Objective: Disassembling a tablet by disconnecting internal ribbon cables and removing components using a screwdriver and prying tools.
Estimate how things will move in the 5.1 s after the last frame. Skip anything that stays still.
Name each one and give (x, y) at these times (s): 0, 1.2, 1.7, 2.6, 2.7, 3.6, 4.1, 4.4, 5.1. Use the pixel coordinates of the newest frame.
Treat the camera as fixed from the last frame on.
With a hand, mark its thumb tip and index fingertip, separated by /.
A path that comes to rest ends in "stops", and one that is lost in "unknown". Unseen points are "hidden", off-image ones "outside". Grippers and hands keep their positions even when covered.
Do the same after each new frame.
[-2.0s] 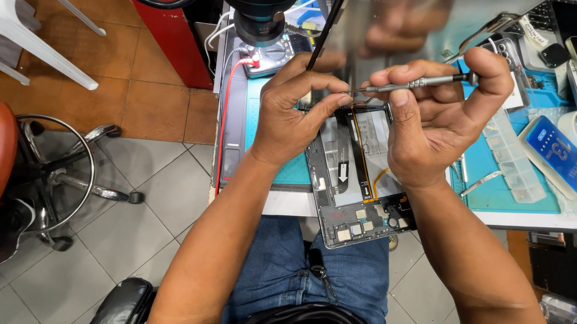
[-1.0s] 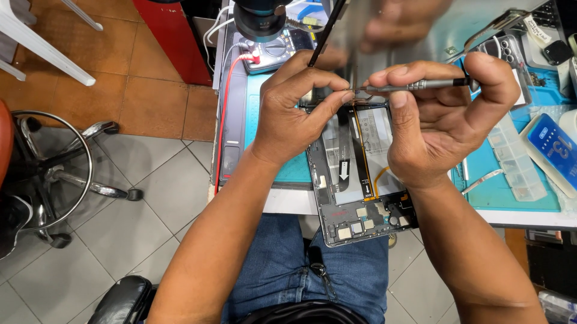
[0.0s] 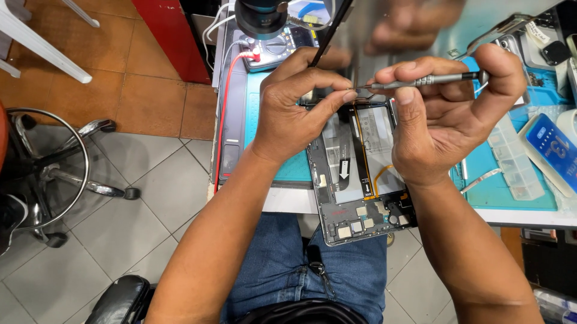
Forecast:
silver precision screwdriver: (424, 81) hidden hidden (453, 140) stops
black-handled precision screwdriver: hidden (442, 127) (451, 94) (422, 89) (423, 89) (422, 87) (423, 85) (424, 88) (365, 167)
tablet display panel with reflective metal back: (408, 36) (397, 45) (409, 35) (408, 30) (408, 30) (406, 33) (406, 33) (402, 36) (384, 59)
right hand: (406, 85)/(482, 54) (448, 137)/(448, 122) (434, 98)/(522, 77) (408, 96)/(484, 75) (408, 94)/(482, 74) (405, 95)/(480, 72) (408, 90)/(476, 70) (410, 94)/(482, 70) (360, 177)/(379, 149)

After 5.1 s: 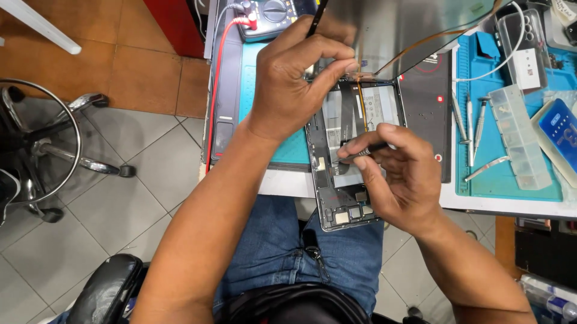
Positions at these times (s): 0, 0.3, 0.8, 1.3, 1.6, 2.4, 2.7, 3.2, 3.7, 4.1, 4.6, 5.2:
black-handled precision screwdriver: (368, 150) (359, 152) (351, 159) (361, 161) (358, 160) (355, 161) (426, 136) (433, 65) (424, 63) stops
tablet display panel with reflective metal back: (397, 27) (391, 28) (392, 30) (390, 31) (392, 29) (397, 23) (402, 18) (406, 10) stops
right hand: (361, 162)/(384, 131) (355, 163)/(374, 132) (338, 172)/(355, 144) (338, 162)/(361, 144) (334, 166)/(356, 143) (331, 163)/(353, 143) (394, 139)/(460, 114) (415, 73)/(496, 32) (410, 70)/(482, 33) (414, 73)/(487, 37) (413, 70)/(485, 37) (416, 68)/(488, 34)

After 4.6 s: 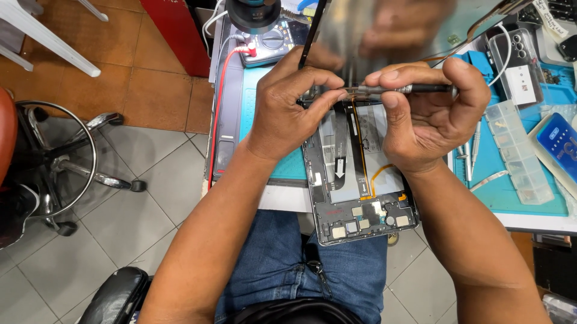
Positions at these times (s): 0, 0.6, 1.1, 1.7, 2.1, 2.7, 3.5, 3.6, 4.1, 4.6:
black-handled precision screwdriver: (405, 89) (406, 87) (384, 115) (350, 136) (344, 138) (343, 139) (342, 140) (339, 143) (372, 126) (409, 107)
left hand: (348, 87)/(338, 84) (346, 85)/(339, 83) (340, 79)/(338, 78) (340, 81)/(337, 81) (345, 84)/(336, 84) (347, 84)/(337, 86) (345, 86)/(333, 92) (344, 86)/(333, 91) (345, 86)/(334, 88) (349, 90)/(330, 92)
right hand: (394, 93)/(453, 64) (397, 91)/(455, 62) (372, 123)/(414, 89) (333, 147)/(339, 120) (331, 149)/(332, 122) (321, 159)/(335, 134) (328, 151)/(328, 129) (324, 151)/(328, 127) (321, 155)/(324, 136) (397, 113)/(459, 88)

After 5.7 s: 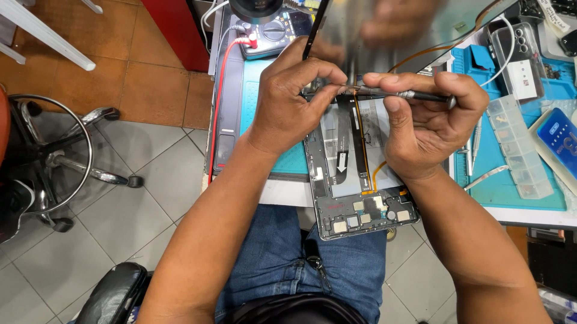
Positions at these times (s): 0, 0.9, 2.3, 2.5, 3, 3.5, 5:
black-handled precision screwdriver: (404, 95) (362, 121) (348, 121) (345, 122) (337, 124) (344, 127) (488, 127)
tablet display panel with reflective metal back: (392, 38) (382, 36) (399, 36) (398, 37) (401, 35) (405, 37) (390, 49)
left hand: (346, 80)/(340, 79) (310, 80)/(343, 73) (309, 78)/(330, 88) (310, 77)/(333, 86) (313, 73)/(340, 78) (316, 74)/(343, 76) (334, 79)/(348, 72)
right hand: (395, 96)/(440, 79) (349, 131)/(370, 104) (336, 129)/(338, 105) (323, 137)/(333, 113) (327, 130)/(329, 105) (324, 135)/(337, 108) (484, 123)/(543, 105)

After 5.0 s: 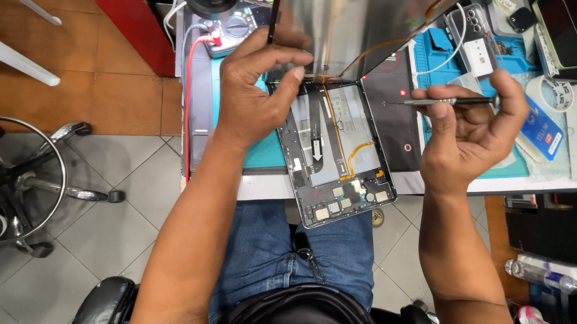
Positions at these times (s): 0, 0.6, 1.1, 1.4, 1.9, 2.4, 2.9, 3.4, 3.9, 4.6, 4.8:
black-handled precision screwdriver: (446, 102) (374, 52) (373, 55) (372, 56) (376, 58) (372, 59) (372, 60) (389, 58) (376, 67) (379, 66) (394, 63)
tablet display panel with reflective metal back: (347, 34) (360, 13) (355, 18) (354, 20) (355, 21) (355, 22) (354, 23) (355, 25) (352, 25) (353, 27) (348, 28)
left hand: (299, 68)/(310, 60) (315, 83)/(309, 66) (318, 75)/(310, 70) (317, 74)/(311, 72) (315, 73)/(311, 69) (315, 74)/(310, 72) (315, 75)/(308, 73) (316, 76)/(308, 74) (315, 74)/(304, 76) (314, 73)/(306, 75) (306, 68)/(297, 71)
right hand: (443, 99)/(491, 76) (370, 57)/(418, 11) (370, 59)/(417, 15) (368, 61)/(416, 17) (372, 62)/(424, 21) (367, 65)/(416, 24) (368, 66)/(416, 25) (382, 63)/(437, 24) (373, 72)/(416, 40) (377, 71)/(419, 39) (385, 70)/(440, 33)

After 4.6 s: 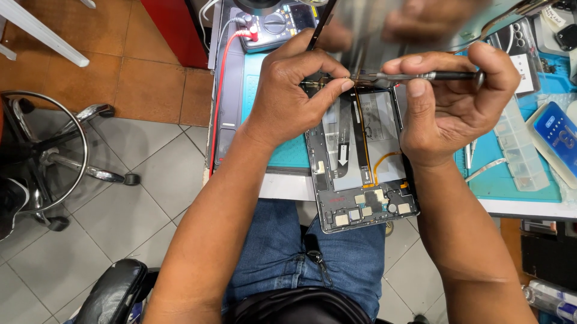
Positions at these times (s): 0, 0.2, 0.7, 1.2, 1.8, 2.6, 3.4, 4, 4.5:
black-handled precision screwdriver: (426, 76) (443, 74) (342, 106) (336, 99) (328, 100) (322, 102) (323, 102) (413, 66) (407, 65)
tablet display panel with reflective metal back: (401, 32) (395, 33) (390, 33) (391, 35) (386, 35) (387, 34) (391, 34) (401, 25) (400, 27)
left hand: (352, 77)/(344, 78) (345, 70)/(337, 73) (341, 64)/(332, 70) (334, 61)/(329, 71) (332, 59)/(327, 68) (334, 60)/(328, 69) (335, 60)/(328, 70) (344, 65)/(336, 66) (344, 66)/(336, 65)
right hand: (422, 80)/(475, 51) (431, 80)/(500, 47) (332, 117)/(343, 89) (325, 108)/(333, 79) (322, 108)/(323, 79) (306, 112)/(320, 87) (311, 110)/(319, 83) (404, 68)/(479, 34) (400, 68)/(460, 34)

